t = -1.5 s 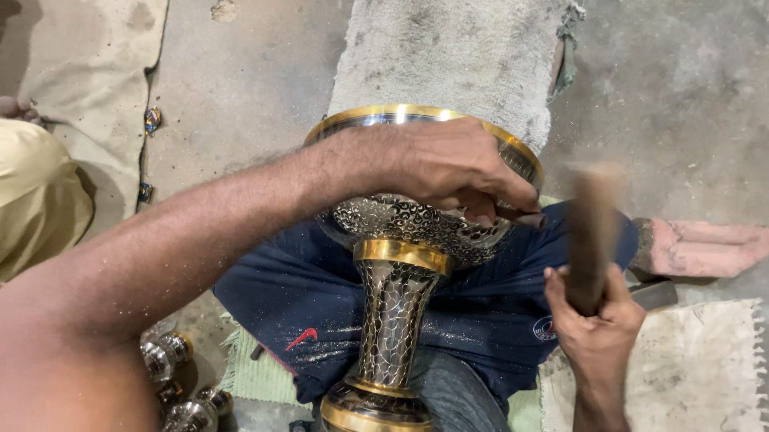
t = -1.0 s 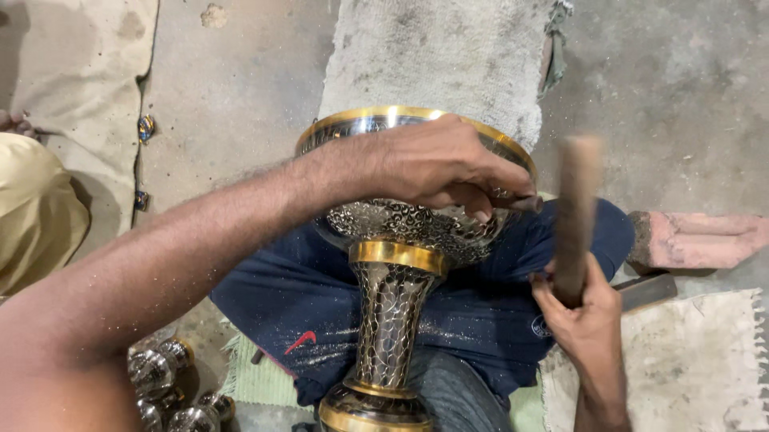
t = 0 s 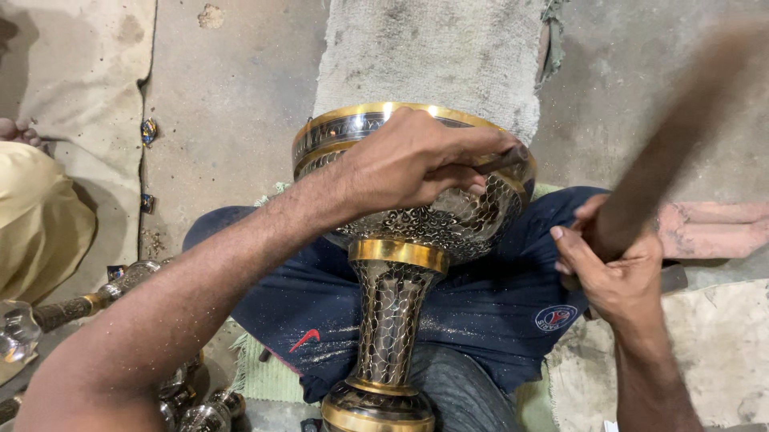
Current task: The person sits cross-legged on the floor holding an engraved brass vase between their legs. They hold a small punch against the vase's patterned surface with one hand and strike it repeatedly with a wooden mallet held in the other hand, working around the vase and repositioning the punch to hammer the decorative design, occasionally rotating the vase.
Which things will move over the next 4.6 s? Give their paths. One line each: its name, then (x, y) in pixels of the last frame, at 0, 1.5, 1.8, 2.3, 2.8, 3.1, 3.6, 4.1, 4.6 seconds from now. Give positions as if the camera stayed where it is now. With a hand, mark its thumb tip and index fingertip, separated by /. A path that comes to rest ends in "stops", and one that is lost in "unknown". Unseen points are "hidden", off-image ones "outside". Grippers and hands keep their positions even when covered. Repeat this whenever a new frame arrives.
engraved brass vase: (400, 244) (410, 241) (412, 240) (416, 240) (418, 244) (424, 245) (419, 243) (425, 244) (428, 245)
wooden mallet stick: (658, 162) (553, 168) (659, 162) (652, 133) (565, 192) (559, 208) (597, 221) (610, 230) (673, 235)
small metal punch: (500, 162) (504, 169) (507, 169) (504, 149) (527, 167) (532, 189) (520, 189) (535, 191) (536, 191)
left hand: (482, 188)/(516, 143) (473, 174)/(520, 150) (478, 178)/(518, 152) (487, 174)/(515, 137) (508, 189)/(540, 161) (502, 206)/(540, 183) (497, 203)/(527, 182) (508, 209)/(545, 181) (511, 210)/(549, 182)
right hand: (558, 234)/(574, 219) (571, 218)/(582, 198) (576, 212)/(587, 194) (583, 218)/(594, 202) (545, 263)/(562, 243) (539, 274)/(549, 255) (563, 278)/(580, 271) (549, 280)/(571, 253) (556, 278)/(578, 277)

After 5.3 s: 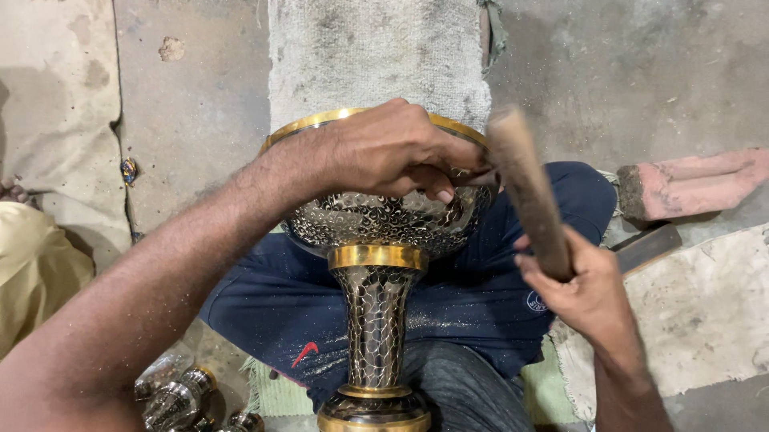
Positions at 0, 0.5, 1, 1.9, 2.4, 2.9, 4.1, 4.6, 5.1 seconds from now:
wooden mallet stick: (533, 202) (605, 203) (635, 221) (627, 219) (577, 246) (570, 240) (538, 204) (541, 193) (590, 168)
small metal punch: (476, 179) (475, 179) (471, 180) (484, 194) (484, 200) (491, 188) (490, 188) (483, 170) (481, 163)
left hand: (453, 199)/(487, 167) (449, 200)/(485, 167) (444, 199)/(478, 171) (461, 209)/(496, 181) (459, 208)/(490, 188) (467, 201)/(497, 177) (470, 210)/(506, 178) (467, 192)/(493, 167) (466, 187)/(488, 155)
right hand: (520, 257)/(527, 240) (522, 257)/(541, 253) (520, 263)/(537, 261) (537, 282)/(567, 248) (524, 284)/(548, 248) (536, 271)/(544, 259) (539, 246)/(548, 243) (532, 250)/(543, 230) (553, 244)/(576, 187)

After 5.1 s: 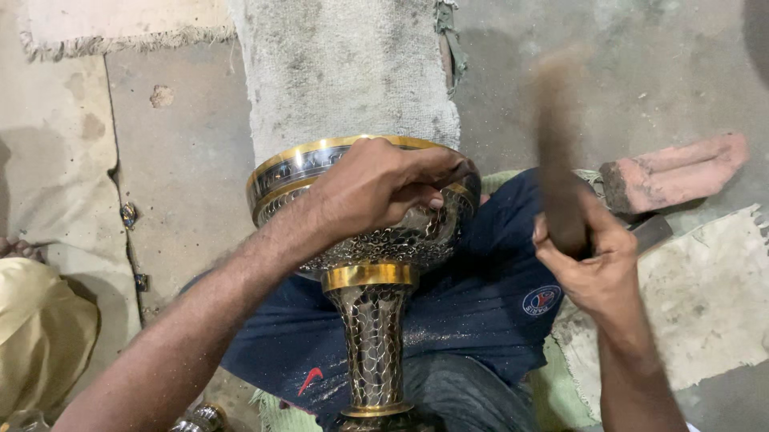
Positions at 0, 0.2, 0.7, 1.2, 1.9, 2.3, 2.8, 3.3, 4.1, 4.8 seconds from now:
wooden mallet stick: (559, 168) (539, 175) (564, 158) (512, 176) (585, 182) (496, 232) (506, 235) (608, 248) (589, 253) (501, 239)
small metal punch: (452, 175) (453, 176) (454, 178) (452, 180) (451, 191) (454, 218) (456, 227) (459, 229) (457, 231) (452, 233)
left hand: (441, 199)/(457, 167) (441, 197)/(458, 167) (442, 203)/(461, 167) (437, 203)/(456, 176) (432, 215)/(449, 183) (429, 230)/(459, 212) (435, 230)/(464, 216) (434, 234)/(466, 219) (436, 244)/(465, 223) (433, 248)/(456, 228)
right hand: (535, 244)/(549, 188) (535, 243)/(546, 194) (526, 232)/(547, 199) (531, 231)/(549, 178) (525, 250)/(545, 203) (485, 297)/(498, 238) (493, 289)/(515, 261) (498, 292)/(514, 286) (495, 291)/(511, 284) (488, 286)/(503, 281)

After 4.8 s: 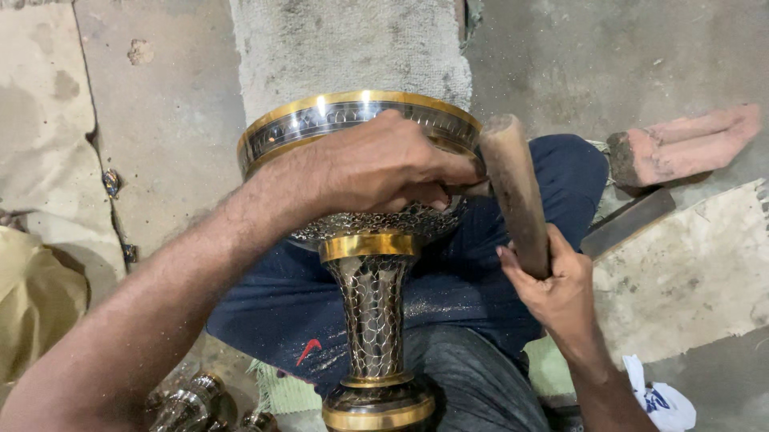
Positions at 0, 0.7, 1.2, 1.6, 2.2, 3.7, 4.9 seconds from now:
engraved brass vase: (368, 238) (363, 241) (360, 244) (364, 238) (360, 258) (354, 259) (384, 237)
wooden mallet stick: (518, 202) (616, 259) (527, 209) (531, 134) (519, 118) (409, 259) (513, 213)
small metal punch: (470, 190) (463, 202) (449, 200) (266, 304) (309, 351) (176, 324) (487, 188)
left hand: (448, 206)/(475, 185) (439, 217)/(476, 195) (427, 205)/(462, 190) (266, 306)/(251, 304) (288, 353)/(308, 340) (177, 315)/(163, 306) (465, 196)/(490, 178)
right hand: (502, 252)/(519, 247) (502, 255)/(522, 262) (493, 255)/(507, 249) (488, 171)/(497, 138) (461, 164)/(477, 132) (429, 329)/(418, 285) (513, 268)/(523, 252)

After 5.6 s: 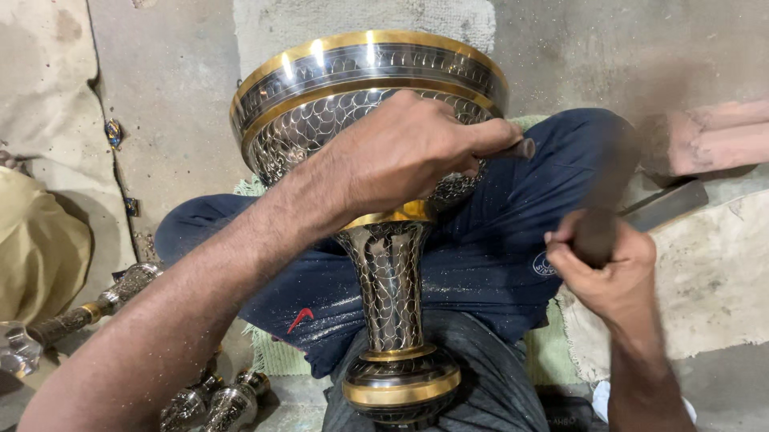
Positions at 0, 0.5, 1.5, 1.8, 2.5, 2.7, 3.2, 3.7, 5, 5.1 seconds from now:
wooden mallet stick: (609, 192) (659, 179) (548, 172) (599, 162) (560, 139) (690, 130) (573, 168) (683, 144) (588, 125) (648, 136)
small metal punch: (511, 149) (509, 153) (496, 151) (506, 140) (514, 128) (515, 120) (509, 125) (511, 124) (504, 108) (507, 109)
left hand: (475, 154)/(510, 137) (472, 149)/(510, 137) (470, 149)/(518, 138) (482, 157)/(510, 129) (490, 142)/(516, 121) (492, 134)/(525, 105) (484, 136)/(507, 118) (478, 142)/(511, 116) (478, 123)/(507, 94) (477, 126)/(508, 93)
right hand: (551, 241)/(561, 224) (539, 238)/(553, 235) (542, 222)/(554, 217) (552, 229)/(566, 220) (548, 218)/(570, 198) (557, 215)/(572, 204) (541, 217)/(554, 210) (543, 204)/(555, 191) (558, 187)/(574, 182) (554, 190)/(566, 180)

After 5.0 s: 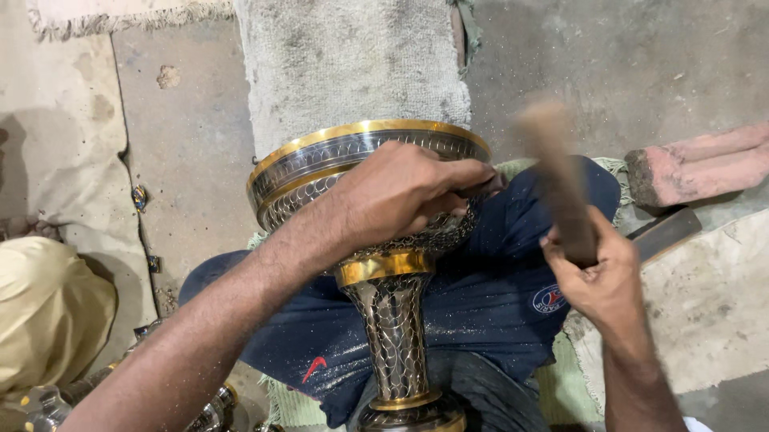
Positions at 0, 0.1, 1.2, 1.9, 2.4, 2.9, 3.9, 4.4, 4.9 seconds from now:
engraved brass vase: (383, 259) (382, 259) (382, 256) (379, 253) (378, 255) (369, 262) stops
wooden mallet stick: (562, 190) (617, 197) (534, 191) (648, 183) (564, 167) (552, 172) (559, 197) (631, 179) (540, 192)
small metal punch: (483, 187) (485, 189) (483, 179) (486, 181) (485, 166) (467, 197) stops
left hand: (462, 200)/(485, 175) (461, 204)/(485, 175) (466, 195)/(493, 174) (461, 199)/(491, 171) (463, 188)/(487, 154) (429, 197)/(470, 179) (443, 204)/(468, 179) (436, 208)/(468, 184) (430, 204)/(461, 186)
right hand: (543, 243)/(556, 239) (541, 245)/(550, 237) (525, 251)/(536, 242) (529, 236)/(535, 226) (538, 238)/(543, 220) (521, 258)/(551, 205) (523, 245)/(531, 238) (518, 235)/(537, 236) (529, 225)/(541, 222)

